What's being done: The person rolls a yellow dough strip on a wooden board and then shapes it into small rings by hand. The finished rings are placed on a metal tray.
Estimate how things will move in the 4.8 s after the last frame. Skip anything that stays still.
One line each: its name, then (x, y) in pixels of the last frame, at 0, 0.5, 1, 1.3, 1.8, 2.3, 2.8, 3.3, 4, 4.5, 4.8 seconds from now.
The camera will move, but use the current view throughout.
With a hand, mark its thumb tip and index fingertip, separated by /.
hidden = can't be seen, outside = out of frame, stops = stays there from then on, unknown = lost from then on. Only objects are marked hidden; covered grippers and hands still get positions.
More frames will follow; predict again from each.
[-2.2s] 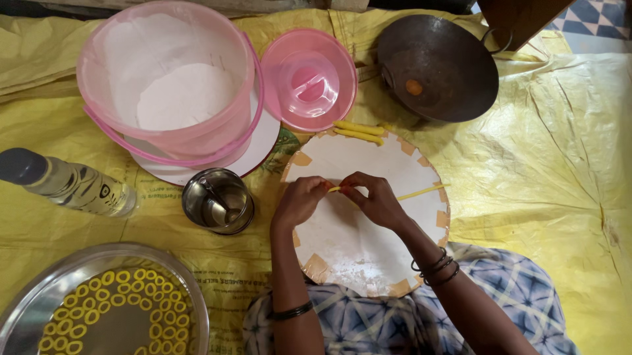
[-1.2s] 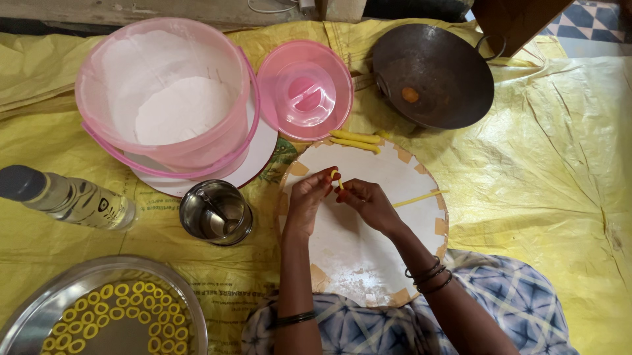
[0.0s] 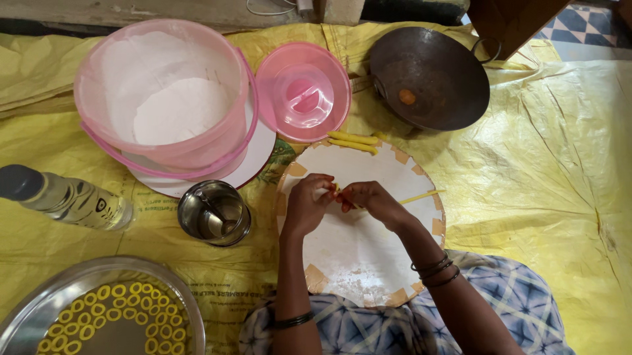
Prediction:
long thin yellow dough strip: (403, 202) (380, 205) (380, 205) (379, 206) (379, 205) (380, 205) (380, 203) (380, 204) (386, 204) stops
small yellow dough ring: hidden (301, 163) (299, 165) (300, 162) (300, 162) (294, 167) (295, 167) (293, 172) (300, 161) (313, 174) (316, 178)
left hand: (333, 194)/(333, 191) (295, 170)/(298, 165) (300, 170)/(301, 167) (303, 181)/(300, 160) (303, 174)/(301, 162) (300, 174)/(296, 171) (300, 182)/(295, 171) (283, 168)/(294, 163) (308, 176)/(305, 164) (316, 175)/(315, 170) (317, 185)/(317, 179)
right hand: (348, 193)/(339, 201) (328, 208)/(323, 196) (328, 209)/(324, 203) (328, 207)/(323, 199) (327, 207)/(322, 200) (330, 206)/(324, 199) (328, 204)/(323, 197) (329, 204)/(324, 197) (330, 192)/(325, 184) (331, 175)/(322, 168) (333, 172)/(316, 172)

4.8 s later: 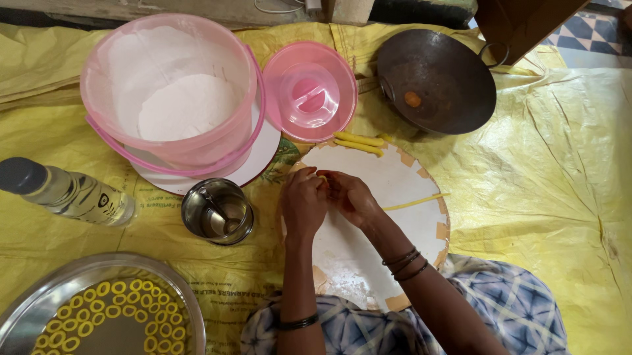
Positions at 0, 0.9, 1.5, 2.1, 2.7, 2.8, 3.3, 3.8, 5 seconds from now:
long thin yellow dough strip: (389, 208) (389, 208) (405, 203) (401, 201) (404, 200) (404, 200) (403, 199) (397, 202) (394, 201)
small yellow dough ring: (322, 179) (325, 157) stops
left hand: (322, 187)/(321, 180) (310, 183)/(308, 171) (333, 199)/(332, 200) (332, 186)/(336, 185) (343, 188)/(344, 181) (343, 190)/(344, 181) (342, 198)/(345, 193) (328, 179)/(329, 171) (321, 178)/(321, 172)
right hand: (337, 174)/(321, 173) (344, 197)/(342, 188) (349, 197)/(349, 194) (349, 196)/(349, 188) (349, 201)/(345, 199) (349, 200)/(346, 201) (351, 199)/(347, 208) (349, 199)/(347, 195) (345, 201)/(339, 194)

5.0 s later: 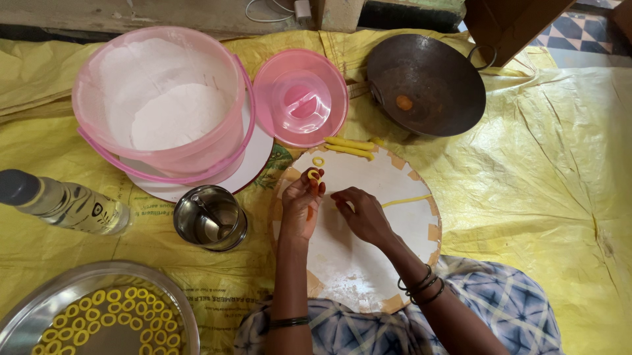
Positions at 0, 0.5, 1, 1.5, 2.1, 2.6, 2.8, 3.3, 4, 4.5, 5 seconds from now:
long thin yellow dough strip: (387, 203) (387, 203) (387, 203) (387, 203) (387, 203) (387, 203) (387, 203) (387, 203) (397, 201) (405, 203) (370, 196)
small yellow dough ring: (313, 175) (313, 175) (309, 179) (313, 176) (315, 174) (326, 186) (326, 189) (330, 190) (334, 165) stops
left hand: (315, 182)/(316, 175) (309, 183)/(311, 176) (294, 178)/(305, 175) (304, 178)/(313, 171) (311, 178)/(313, 178) (327, 195)/(326, 192) (325, 201)/(326, 193) (323, 202)/(325, 187) (316, 193)/(317, 181) (338, 202)/(340, 199) (334, 194)/(340, 196)
right hand: (340, 204)/(334, 197) (340, 203)/(335, 196) (339, 202)/(335, 197) (339, 202)/(335, 195) (341, 199)/(335, 191) (344, 182)/(327, 182) (344, 181)/(326, 184) (342, 186)/(326, 187) (354, 207)/(352, 194) (358, 210)/(357, 203) (349, 194)/(344, 187)

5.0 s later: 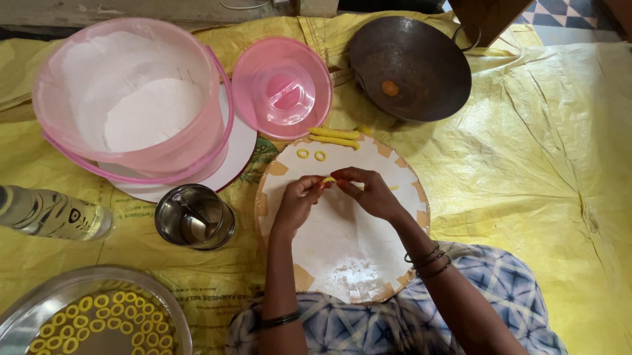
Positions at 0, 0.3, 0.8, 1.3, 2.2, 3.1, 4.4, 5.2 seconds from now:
long thin yellow dough strip: (359, 184) (341, 187) (349, 198) (336, 191) (317, 202) (311, 200) (325, 204) (325, 204)
left hand: (325, 185)/(330, 186) (314, 178)/(321, 173) (320, 177)/(324, 172) (326, 192)/(325, 187) (293, 169)/(293, 168) (290, 170)/(288, 166) (304, 166)/(298, 159) (288, 166)/(293, 161)
right hand: (339, 184)/(334, 176) (333, 190)/(335, 178) (329, 193)/(324, 190) (334, 192)/(331, 200) (326, 203)/(320, 194) (320, 202)/(315, 195) (323, 198)/(319, 192) (330, 198)/(325, 192)

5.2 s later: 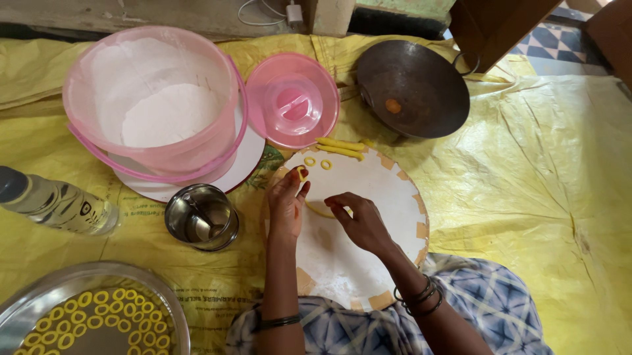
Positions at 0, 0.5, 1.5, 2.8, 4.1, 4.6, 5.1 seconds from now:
small yellow dough ring: (301, 175) (305, 208) outside outside (400, 274) (383, 211) (328, 178)
left hand: (295, 176)/(299, 172) (305, 210)/(303, 199) (468, 352)/(448, 335) outside (360, 322)/(363, 317) (363, 312)/(357, 315) (371, 304)/(365, 304)
right hand: (334, 207)/(329, 202) (377, 240)/(368, 232) (484, 354)/(461, 333) (553, 343)/(539, 312) (398, 260)/(388, 243) (383, 207)/(376, 194) (329, 174)/(326, 166)

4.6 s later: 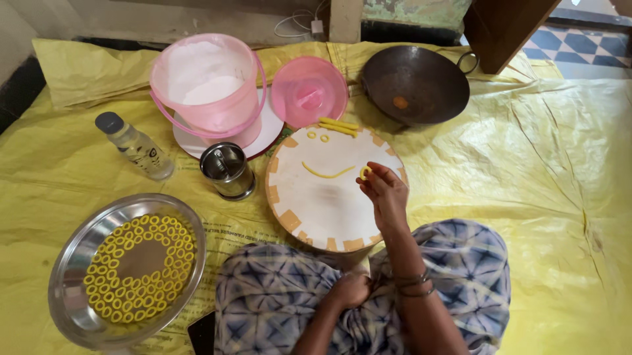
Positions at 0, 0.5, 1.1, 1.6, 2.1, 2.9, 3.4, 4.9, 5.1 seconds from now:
long thin yellow dough strip: (327, 177) (327, 177) (327, 177) (317, 175) (334, 180) (344, 178) (334, 192) (361, 182) (357, 187)
small yellow dough ring: (365, 173) (339, 158) (335, 143) stops
left hand: (369, 287)/(365, 291) (369, 271)/(365, 271) (360, 274)/(361, 268) (361, 252)/(360, 247) (312, 198)/(306, 190) (332, 201)/(336, 200) (316, 185)/(320, 181) (317, 190)/(321, 186) (321, 186)/(325, 185)
right hand: (371, 174)/(369, 165) (343, 158)/(342, 152) (349, 143)/(345, 137) (322, 184)/(320, 179) (336, 186)/(332, 183) (348, 176)/(343, 179) (335, 195)/(330, 195) (351, 173)/(345, 177) (345, 177)/(340, 179)

